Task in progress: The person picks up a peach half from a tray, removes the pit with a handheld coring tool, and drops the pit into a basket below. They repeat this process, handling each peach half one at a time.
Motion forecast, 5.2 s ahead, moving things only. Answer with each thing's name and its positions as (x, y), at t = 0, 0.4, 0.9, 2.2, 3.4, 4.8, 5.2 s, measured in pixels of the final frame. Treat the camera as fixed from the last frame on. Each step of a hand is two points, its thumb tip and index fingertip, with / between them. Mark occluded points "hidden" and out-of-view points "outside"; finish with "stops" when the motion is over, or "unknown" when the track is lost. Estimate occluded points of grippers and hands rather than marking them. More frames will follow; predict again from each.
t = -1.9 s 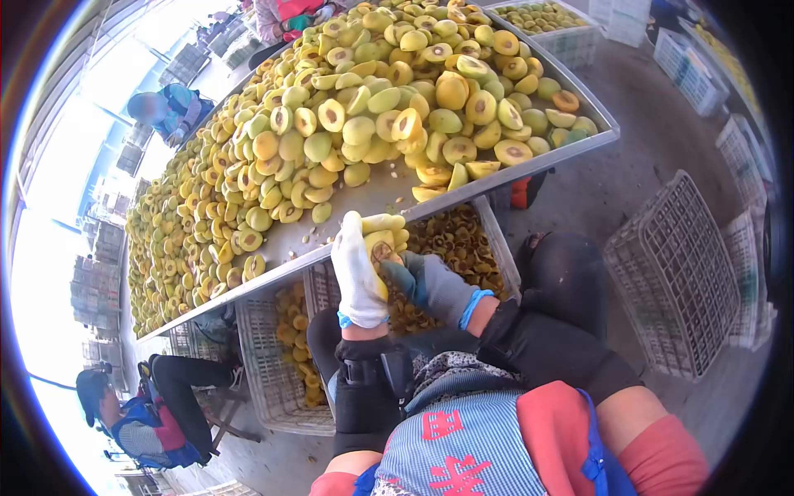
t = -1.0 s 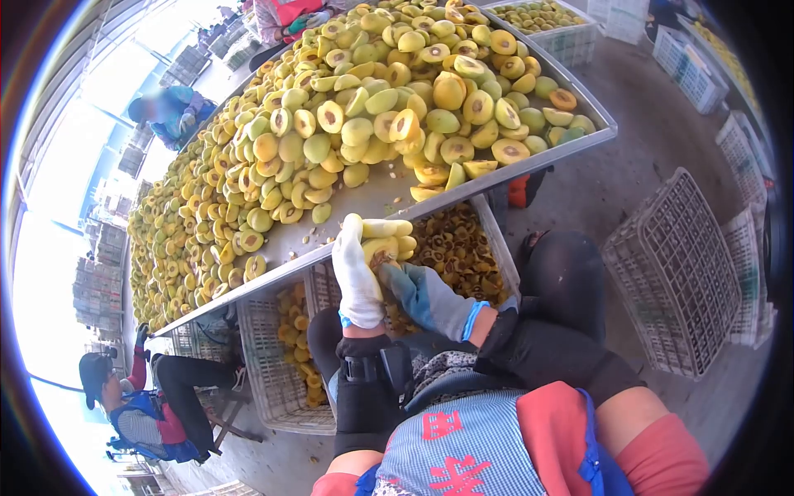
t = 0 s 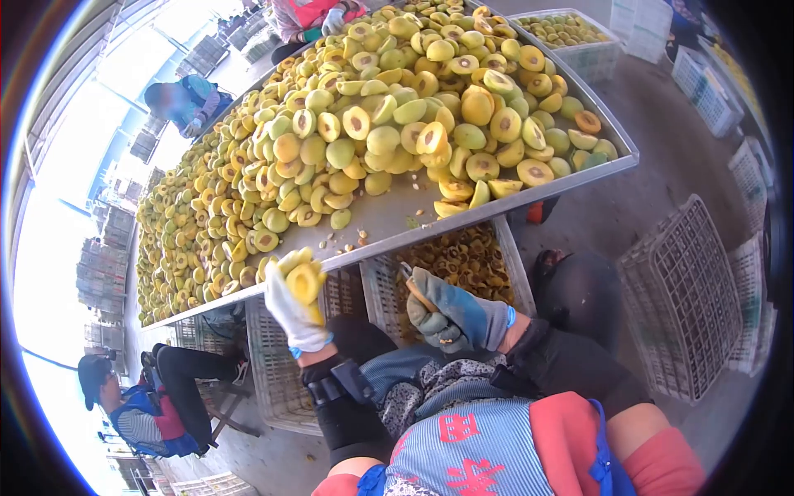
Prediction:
metal coring tool: (413, 284) (407, 230) (397, 230) hidden hidden (401, 258) (403, 267)
yellow peach half: hidden hidden (322, 199) (404, 242) hidden hidden hidden
yellow peach half: hidden hidden hidden (374, 204) (374, 204) (393, 251) (397, 253)
left hand: (273, 264)/(291, 254) (310, 199)/(295, 196) (333, 192)/(331, 190) (379, 218)/(408, 230) (317, 212)/(303, 207) (372, 224)/(392, 212) (379, 225)/(395, 215)
right hand: (422, 268)/(424, 318) (408, 224)/(413, 279) (399, 239)/(391, 265) (397, 261)/(398, 293) (425, 277)/(441, 273) (403, 263)/(393, 275) (400, 272)/(395, 296)

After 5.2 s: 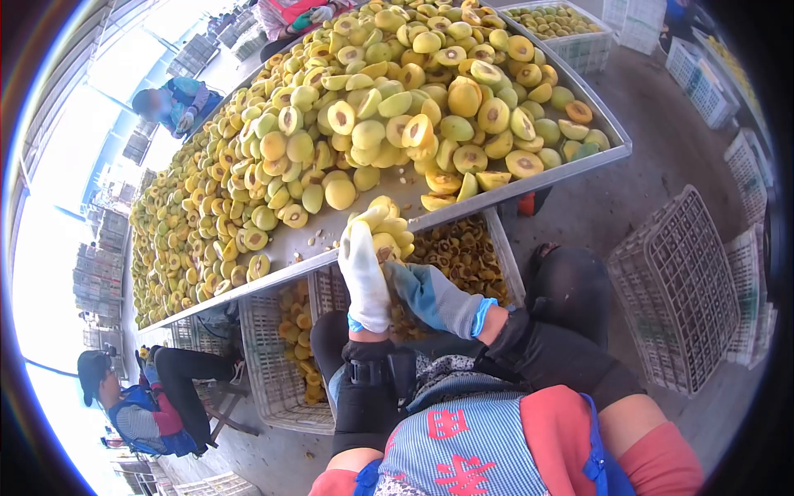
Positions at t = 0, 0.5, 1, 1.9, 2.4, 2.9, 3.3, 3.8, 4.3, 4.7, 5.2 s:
metal coring tool: (390, 263) (388, 275) (389, 280) (395, 243) (396, 239) (392, 252) (397, 271) (387, 263) (421, 215) (401, 243) (399, 256)
yellow peach half: (340, 193) (340, 193) (340, 193) (333, 181) (380, 232) (387, 240) (382, 249) hidden hidden hidden hidden
yellow peach half: hidden (385, 210) (385, 210) (385, 210) (385, 210) (385, 210) (385, 210) (385, 210) (381, 195) (381, 240) (387, 247)
left hand: (363, 221)/(380, 210) (362, 224)/(388, 219) (363, 222)/(386, 211) (352, 182)/(328, 171) (346, 213)/(384, 202) (349, 215)/(384, 206) (356, 218)/(386, 229) (296, 239)/(279, 239) (397, 195)/(384, 181) (342, 219)/(374, 205) (354, 224)/(382, 214)
right hand: (385, 268)/(383, 293) (393, 261)/(406, 315) (395, 268)/(412, 313) (400, 257)/(393, 278) (389, 254)/(391, 255) (390, 260)/(385, 271) (401, 252)/(405, 303) (396, 261)/(404, 313) (421, 231)/(407, 233) (399, 252)/(400, 252) (392, 264)/(383, 271)

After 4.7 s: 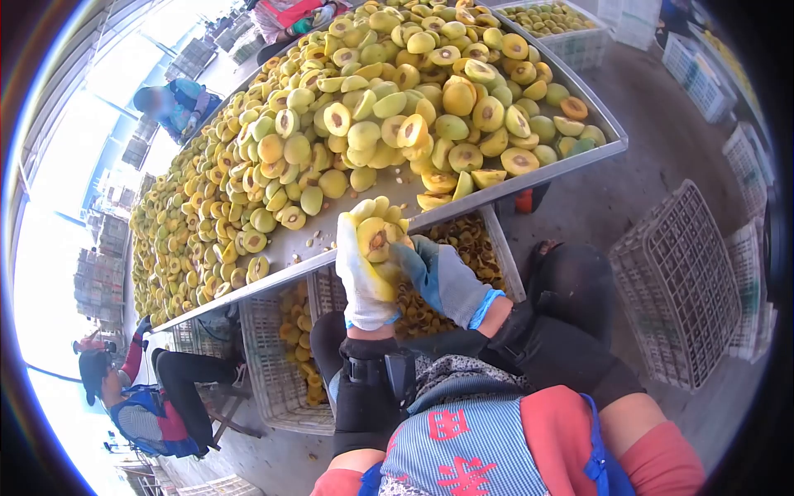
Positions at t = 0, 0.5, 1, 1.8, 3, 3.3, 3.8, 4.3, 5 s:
metal coring tool: (397, 242) (396, 255) (393, 258) hidden (392, 282) (381, 288) (405, 235) (404, 220) (414, 214)
yellow peach half: (377, 239) (383, 246) (384, 247) (393, 258) (381, 260) (283, 284) hidden hidden hidden
yellow peach half: hidden hidden hidden hidden hidden hidden hidden (343, 201) (360, 196)
peach pit: (378, 241) (386, 247) (390, 247) hidden (383, 266) (383, 283) hidden hidden hidden
left hand: (338, 219)/(370, 204) (350, 224)/(378, 214) (353, 223)/(383, 213) (383, 228)/(406, 234) (349, 223)/(381, 237) (259, 270)/(266, 260) (374, 181)/(349, 173) (359, 194)/(352, 182) (378, 195)/(353, 183)
right hand: (395, 251)/(396, 251) (388, 263)/(380, 271) (389, 261)/(382, 273) (397, 282)/(409, 273) (396, 270)/(409, 322) (385, 300)/(393, 320) (408, 245)/(400, 272) (406, 238)/(394, 245) (411, 228)/(398, 233)

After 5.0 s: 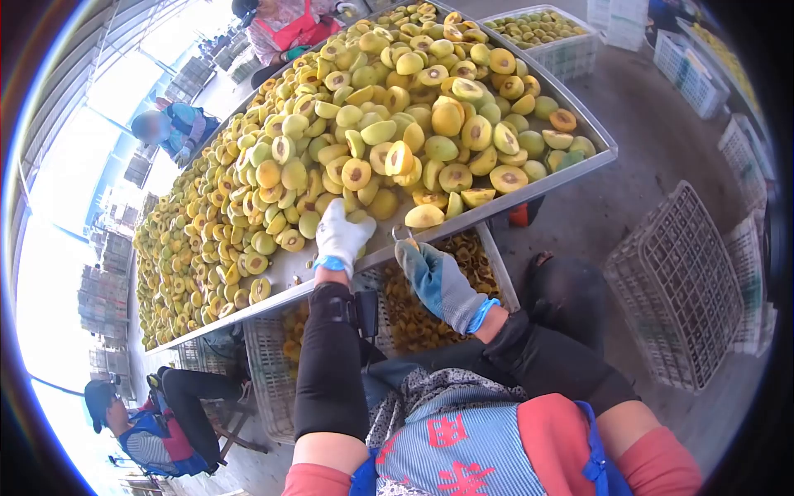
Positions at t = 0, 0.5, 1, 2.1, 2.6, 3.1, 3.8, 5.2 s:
metal coring tool: (404, 237) (387, 259) (388, 275) hidden hidden (369, 305) hidden hidden
yellow peach half: (355, 219) (375, 252) (381, 261) (392, 277) (383, 293) (370, 287) hidden hidden
yellow peach half: hidden hidden hidden hidden hidden hidden (274, 241) (359, 251)
left hand: (371, 218)/(348, 207) (339, 231)/(373, 219) (349, 236)/(385, 235) (363, 253)/(399, 264) (355, 266)/(392, 282) (338, 257)/(370, 264) (283, 239)/(267, 233) (335, 249)/(356, 229)
right hand: (402, 251)/(391, 256) (380, 271)/(380, 270) (384, 283)/(373, 286) (377, 301)/(401, 337) (370, 313)/(396, 350) (372, 305)/(388, 345) (379, 301)/(397, 295) (374, 274)/(366, 280)

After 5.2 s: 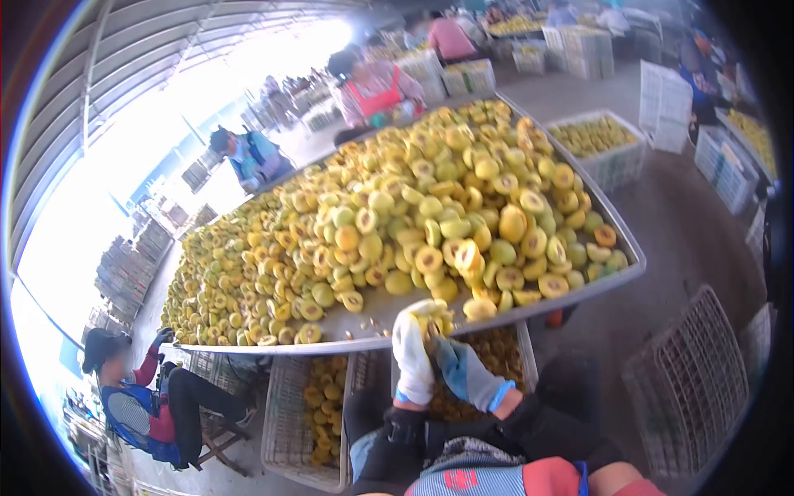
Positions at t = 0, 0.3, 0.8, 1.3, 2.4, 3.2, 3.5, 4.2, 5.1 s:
metal coring tool: hidden hidden hidden (424, 375) (431, 330) hidden hidden hidden (441, 360)
yellow peach half: (431, 324) (430, 331) (437, 343) (355, 350) hidden hidden hidden hidden hidden
yellow peach half: hidden hidden hidden hidden (398, 317) (418, 333) (426, 333) (445, 336) hidden
peach pit: hidden hidden hidden hidden (398, 318) hidden hidden hidden (436, 354)
left hand: (414, 318)/(430, 306) (409, 319)/(429, 315) (421, 323)/(450, 338) (326, 332)/(346, 325) (383, 301)/(392, 298) (397, 312)/(417, 315) (404, 317)/(423, 321) (431, 319)/(450, 330) (306, 332)/(305, 329)
right hand: (435, 345)/(424, 349) (432, 355)/(421, 358) (429, 363)/(435, 394) (427, 373)/(421, 393) (429, 343)/(421, 343) (424, 353)/(418, 356) (426, 360)/(414, 360) (441, 349)/(441, 379) (441, 367)/(453, 369)

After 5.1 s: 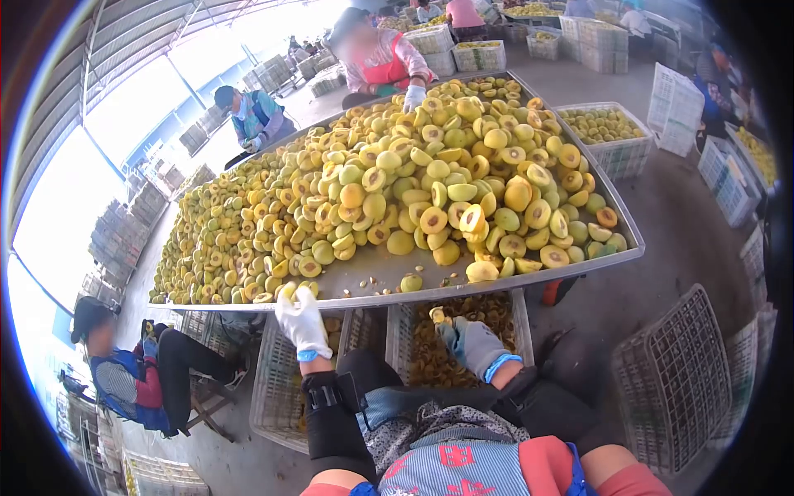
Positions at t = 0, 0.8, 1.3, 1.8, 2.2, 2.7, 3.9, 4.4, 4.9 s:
metal coring tool: (440, 321) (443, 298) (441, 290) (440, 294) hidden hidden (426, 346) (456, 307) (458, 303)
yellow peach half: hidden (393, 256) (429, 283) (432, 285) (430, 293) (435, 298) (390, 306) hidden hidden
peach pit: hidden hidden (435, 282) (436, 287) hidden hidden (423, 338) hidden hidden
left hand: (306, 286)/(305, 283) (390, 242)/(388, 234) (415, 265)/(431, 261) (410, 274)/(429, 264) (410, 278)/(430, 274) (420, 279)/(441, 282) (371, 283)/(382, 284) (395, 222)/(375, 211) (414, 241)/(409, 230)
right hand: (441, 328)/(452, 331) (440, 308)/(444, 310) (435, 302)/(435, 304) (436, 304)/(428, 305) (433, 319)/(423, 317) (437, 315)/(434, 344) (427, 348)/(428, 360) (450, 317)/(464, 320) (453, 311)/(464, 312)

